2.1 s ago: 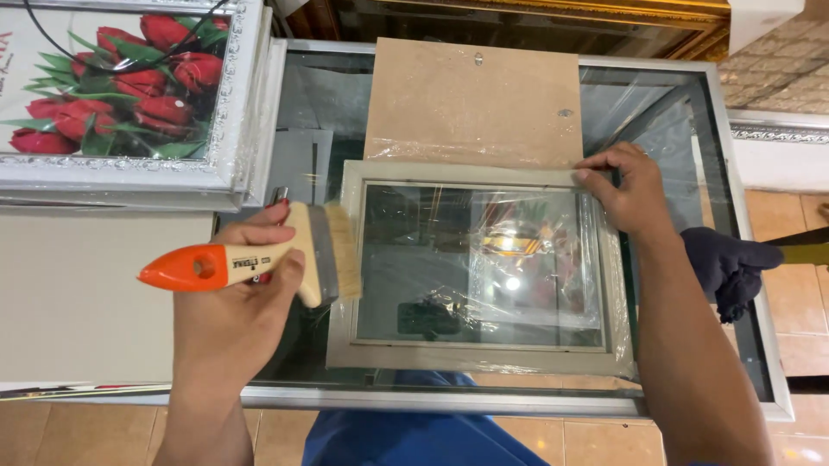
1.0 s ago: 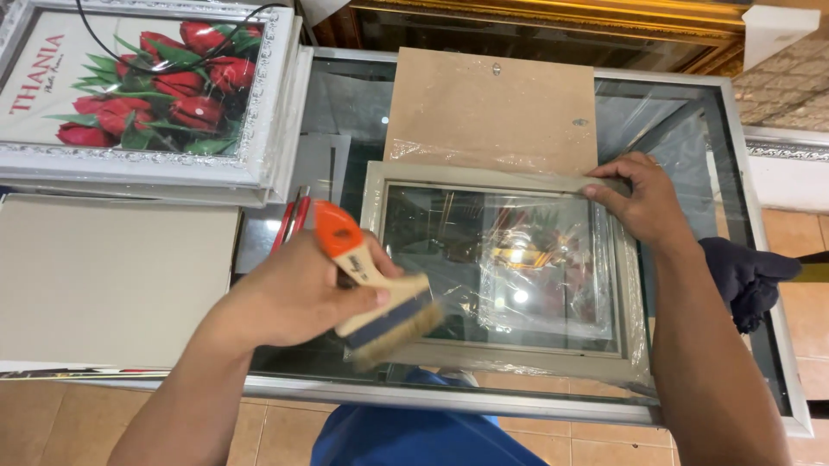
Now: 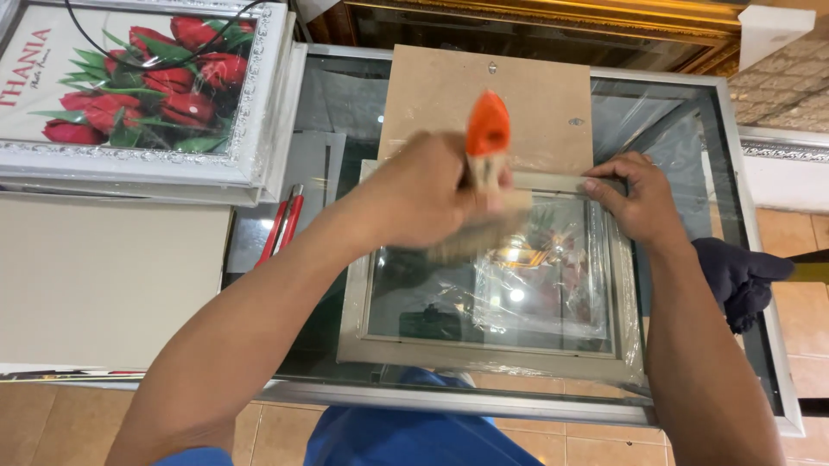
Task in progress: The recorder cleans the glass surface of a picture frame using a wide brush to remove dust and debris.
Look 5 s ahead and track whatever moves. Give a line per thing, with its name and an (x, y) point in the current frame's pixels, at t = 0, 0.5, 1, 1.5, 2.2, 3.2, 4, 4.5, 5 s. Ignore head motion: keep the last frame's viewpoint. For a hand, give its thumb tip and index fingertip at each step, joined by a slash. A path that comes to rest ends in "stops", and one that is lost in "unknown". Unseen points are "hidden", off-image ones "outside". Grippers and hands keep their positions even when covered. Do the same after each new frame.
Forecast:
wide paintbrush with orange-tipped handle: (487, 185) (519, 186) (536, 177) (563, 217) (578, 220) (595, 213) (605, 172) (615, 206) (572, 255)
left hand: (491, 204)/(503, 195) (538, 207)/(527, 196) (544, 190)/(548, 180) (567, 237)/(569, 216) (582, 238)/(576, 223) (597, 227)/(582, 213) (613, 184)/(592, 170) (433, 142)/(422, 125) (379, 178)/(363, 169)
right hand: (586, 191)/(591, 179) (583, 189)/(588, 176) (584, 188)/(588, 177) (586, 187)/(590, 177) (585, 185)/(588, 179) (652, 156)/(606, 181) (654, 162)/(609, 155) (592, 208)/(613, 196) (553, 258)/(533, 224)

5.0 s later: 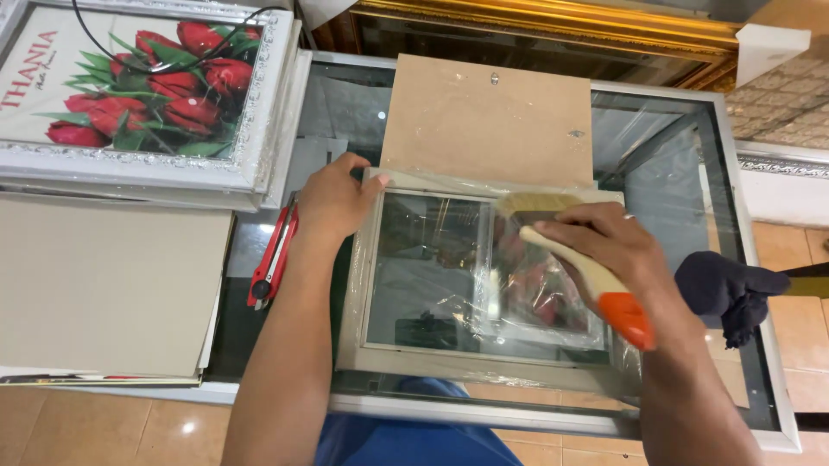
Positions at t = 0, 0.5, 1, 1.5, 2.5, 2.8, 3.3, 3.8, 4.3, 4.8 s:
wide paintbrush with orange-tipped handle: (575, 261) (566, 296) (537, 354) (514, 375) (687, 306) (481, 270) (694, 255) (535, 237) (538, 250) (727, 218)
right hand: (556, 264)/(537, 230) (535, 309)/(526, 276) (570, 367)/(522, 350) (537, 385)/(514, 366) (680, 303)/(684, 324) (496, 311)/(493, 277) (731, 278)/(715, 253) (562, 261)/(552, 234) (563, 281)/(563, 244) (770, 222)/(753, 213)

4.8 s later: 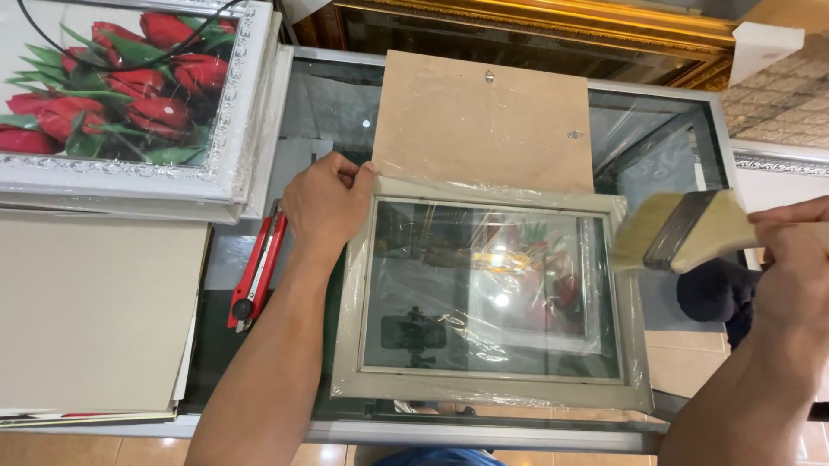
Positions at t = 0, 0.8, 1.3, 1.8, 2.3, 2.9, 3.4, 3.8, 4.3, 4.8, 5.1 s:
wide paintbrush with orange-tipped handle: (732, 229) (728, 220) (660, 232) (686, 250) (691, 350) (506, 282) (477, 297) (557, 255) (657, 239) (477, 245) (687, 255)
right hand: (778, 233)/(760, 224) (768, 232)/(758, 221) (687, 241)/(678, 218) (724, 243)/(701, 229) (714, 335)/(699, 342) (549, 272)/(536, 250) (531, 311)/(519, 284) (614, 266)/(602, 241) (736, 242)/(716, 222) (525, 281)/(523, 243) (767, 256)/(751, 238)

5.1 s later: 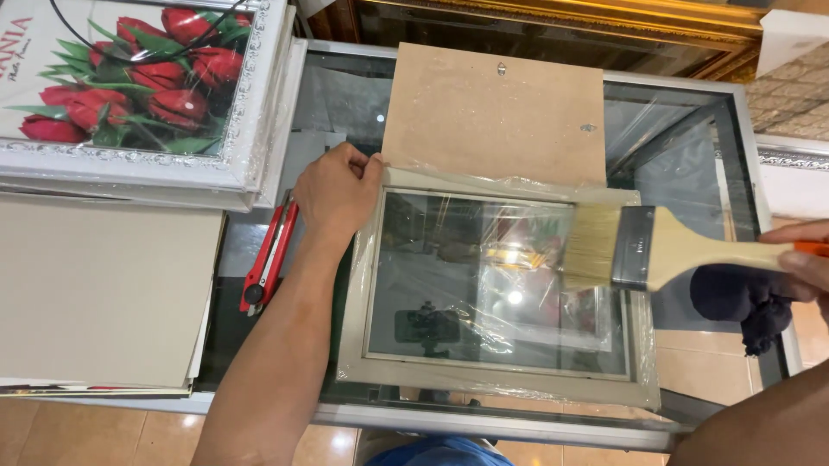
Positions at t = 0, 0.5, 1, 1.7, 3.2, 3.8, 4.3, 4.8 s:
wide paintbrush with orange-tipped handle: (705, 252) (508, 258) (608, 245) (646, 259) (606, 272) (698, 286) (696, 288) (485, 264)
right hand: (789, 255)/(772, 236) (570, 278)/(549, 244) (658, 264)/(659, 226) (710, 276)/(701, 246) (669, 294)/(656, 268) (771, 288)/(757, 267) (767, 289)/(757, 274) (531, 288)/(523, 269)

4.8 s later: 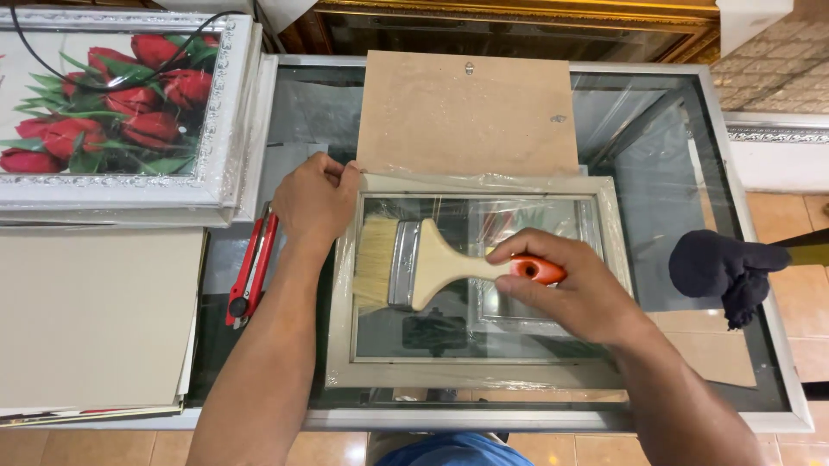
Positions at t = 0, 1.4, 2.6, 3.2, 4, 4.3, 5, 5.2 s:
wide paintbrush with orange-tipped handle: (459, 267) (489, 239) (705, 231) (623, 232) (596, 239) (659, 229) (656, 225) (492, 247)
right hand: (505, 287)/(496, 269) (522, 264)/(517, 233) (808, 198)/(796, 202) (699, 198)/(690, 203) (654, 217)/(644, 215) (740, 194)/(726, 203) (743, 198)/(724, 202) (527, 266)/(525, 242)

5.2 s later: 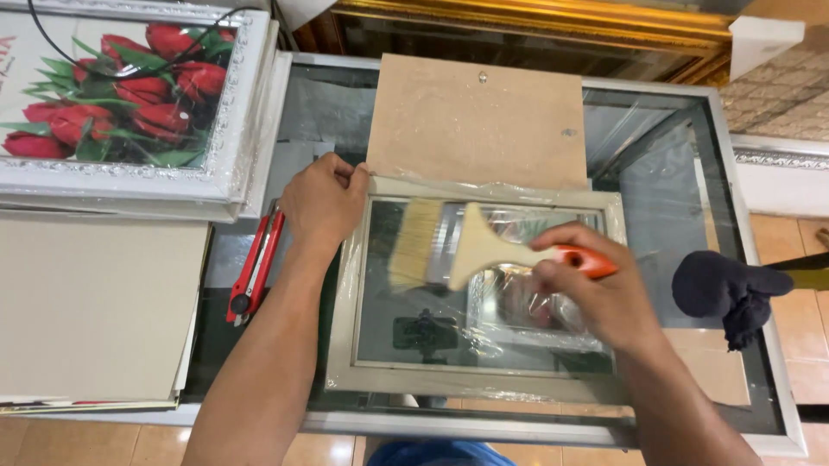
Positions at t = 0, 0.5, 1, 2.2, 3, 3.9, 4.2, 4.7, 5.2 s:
wide paintbrush with orange-tipped handle: (497, 251) (708, 240) (546, 265) (544, 244) (529, 243) (477, 260) (686, 253) (473, 270) (626, 242)
right hand: (532, 272)/(531, 247) (806, 223)/(793, 225) (603, 253)/(592, 249) (595, 240)/(583, 239) (578, 247)/(569, 237) (521, 273)/(510, 260) (789, 215)/(769, 226) (520, 272)/(506, 265) (706, 211)/(695, 217)

